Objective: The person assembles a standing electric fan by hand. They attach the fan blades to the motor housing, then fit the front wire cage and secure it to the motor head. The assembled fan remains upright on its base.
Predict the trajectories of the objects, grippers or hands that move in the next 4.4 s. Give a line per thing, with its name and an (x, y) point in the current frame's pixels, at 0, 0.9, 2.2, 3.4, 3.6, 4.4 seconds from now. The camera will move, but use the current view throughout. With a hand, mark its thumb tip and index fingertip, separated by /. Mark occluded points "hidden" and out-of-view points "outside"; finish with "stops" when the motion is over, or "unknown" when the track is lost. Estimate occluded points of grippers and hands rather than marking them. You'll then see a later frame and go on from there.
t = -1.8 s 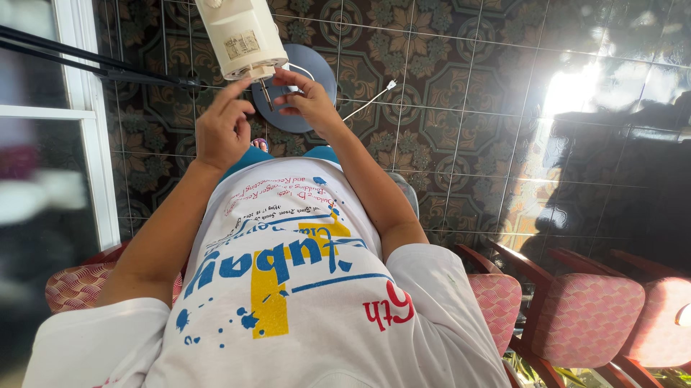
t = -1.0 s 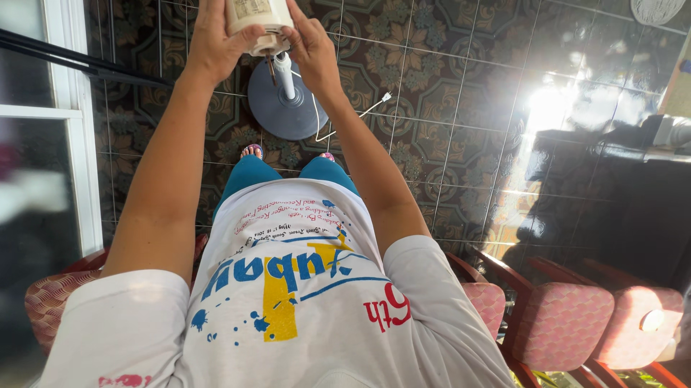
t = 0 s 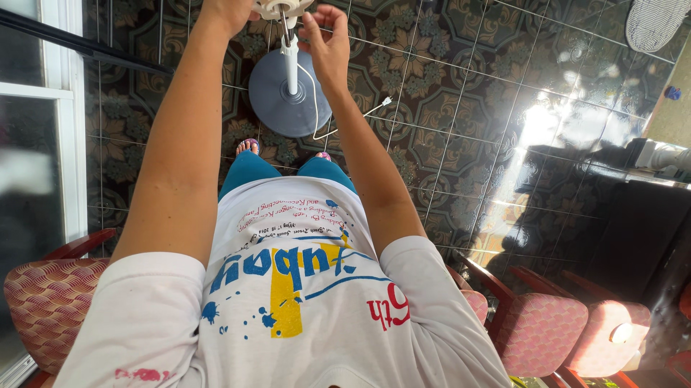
standing fan with cream motor housing: (282, 8) (295, 59) (324, 76) stops
cream plastic locking nut: (283, 8) (304, 110) (330, 122) (327, 123) (331, 126) (337, 123)
left hand: outside (305, 96)/(270, 48) (298, 129)/(308, 118) (305, 138)/(301, 125) (301, 140)/(298, 129) (303, 141)/(299, 132)
right hand: (306, 19)/(312, 8) (319, 96)/(293, 108) (347, 113)/(338, 131) (346, 105)/(329, 118) (349, 103)/(325, 122) (357, 105)/(342, 115)

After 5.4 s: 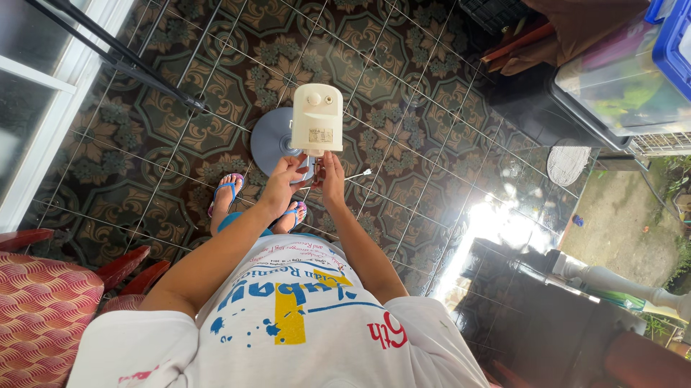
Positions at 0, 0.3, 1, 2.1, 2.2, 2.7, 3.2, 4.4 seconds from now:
standing fan with cream motor housing: (317, 117) (317, 117) (317, 117) (317, 117) (317, 117) (311, 113) (291, 100) (278, 114)
cream plastic locking nut: (314, 153) (321, 153) (313, 149) (308, 154) (310, 155) (312, 156) (305, 158) (297, 166)
left hand: (297, 174)/(296, 164) (291, 171)/(291, 161) (296, 170)/(298, 167) (293, 154)/(305, 154) (293, 155)/(306, 155) (302, 157)/(311, 157) (287, 158)/(302, 162) (278, 174)/(295, 172)
right hand: (330, 153)/(317, 159) (334, 152)/(318, 158) (327, 148)/(314, 157) (321, 153)/(316, 159) (321, 154)/(318, 157) (325, 156)/(317, 156) (322, 161)/(310, 159) (310, 170)/(298, 165)

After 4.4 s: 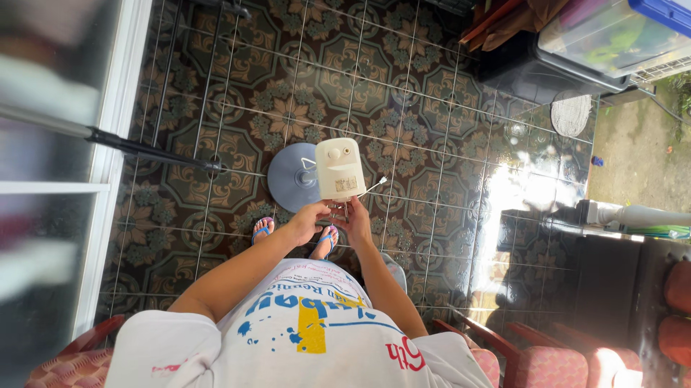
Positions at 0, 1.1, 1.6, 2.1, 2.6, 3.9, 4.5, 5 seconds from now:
standing fan with cream motor housing: (340, 169) (331, 165) (329, 166) (321, 166) (320, 169) (328, 171) stops
cream plastic locking nut: (341, 199) (338, 200) (331, 201) (319, 202) (311, 204) (316, 205) (315, 205) (310, 207)
left hand: (328, 212)/(340, 205) (328, 170)/(321, 155) (332, 175)/(324, 161) (322, 175)/(320, 161) (319, 178)/(316, 165) (335, 183)/(319, 158) (333, 184)/(319, 167) (334, 187)/(325, 170)
right hand: (355, 199)/(341, 198) (325, 197)/(338, 199) (321, 199)/(331, 202) (306, 196)/(318, 203) (299, 199)/(312, 206) (301, 197)/(311, 208) (304, 198)/(304, 203) (321, 212)/(304, 210)

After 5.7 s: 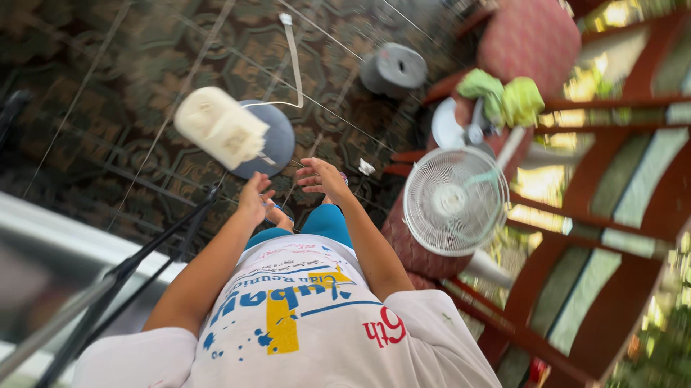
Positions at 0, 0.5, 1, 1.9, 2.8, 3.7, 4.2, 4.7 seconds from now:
gray three-blade fan propeller: (462, 129) (462, 129) (462, 129) (430, 76) (422, 71) (406, 119) (409, 184) (404, 238)
left hand: (257, 172)/(267, 174) (344, 166)/(349, 171) (375, 145)/(377, 148) (396, 89)/(392, 88) (376, 90)/(374, 89) (353, 151)/(354, 148) (350, 221)/(354, 216) (345, 287)/(343, 274)
right hand: (316, 160)/(304, 162) (388, 183)/(377, 180) (414, 147)/(407, 144) (408, 161)/(409, 154) (400, 187)/(411, 167) (414, 198)/(413, 189) (410, 193)/(406, 173) (396, 232)/(392, 218)

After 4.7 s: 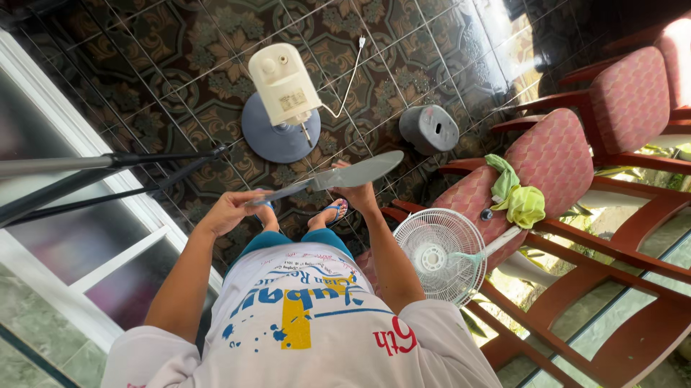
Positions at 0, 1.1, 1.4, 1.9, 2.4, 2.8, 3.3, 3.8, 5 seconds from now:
standing fan with cream motor housing: (284, 84) (284, 84) (284, 84) (284, 84) (284, 84) (284, 84) (284, 84) (217, 48) (224, 50)
gray three-blade fan propeller: (324, 180) (475, 269) (477, 283) (474, 272) (463, 283) (448, 288) (387, 281) stops
left hand: (258, 208)/(263, 197) (379, 204)/(378, 196) (395, 198)/(391, 188) (390, 207)/(389, 201) (365, 220)/(365, 219) (294, 195)/(296, 196) (210, 112)/(238, 112) (227, 82)/(260, 94) (245, 81)/(261, 104)
right hand: (331, 187)/(334, 171) (450, 271)/(451, 269) (453, 286)/(453, 285) (447, 275)/(446, 276) (436, 276)/(435, 282) (435, 276)/(449, 284) (270, 121)/(274, 120) (260, 97)/(265, 103) (240, 103)/(266, 109)

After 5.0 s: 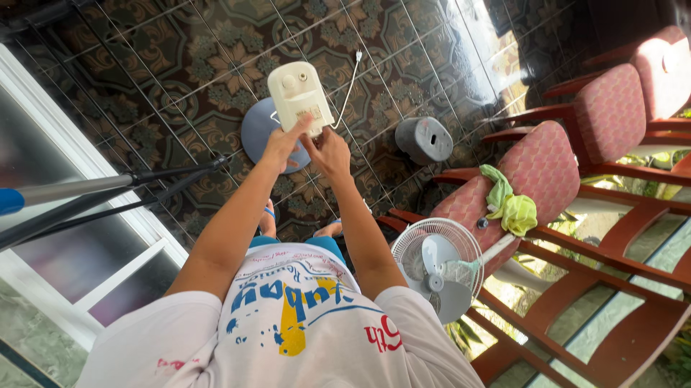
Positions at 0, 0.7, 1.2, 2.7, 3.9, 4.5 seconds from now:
right hand: (300, 136)/(316, 139) (318, 134)/(302, 139) (310, 136)/(294, 141) (322, 137)/(324, 134) (331, 130)/(318, 131) (322, 132)/(322, 128)

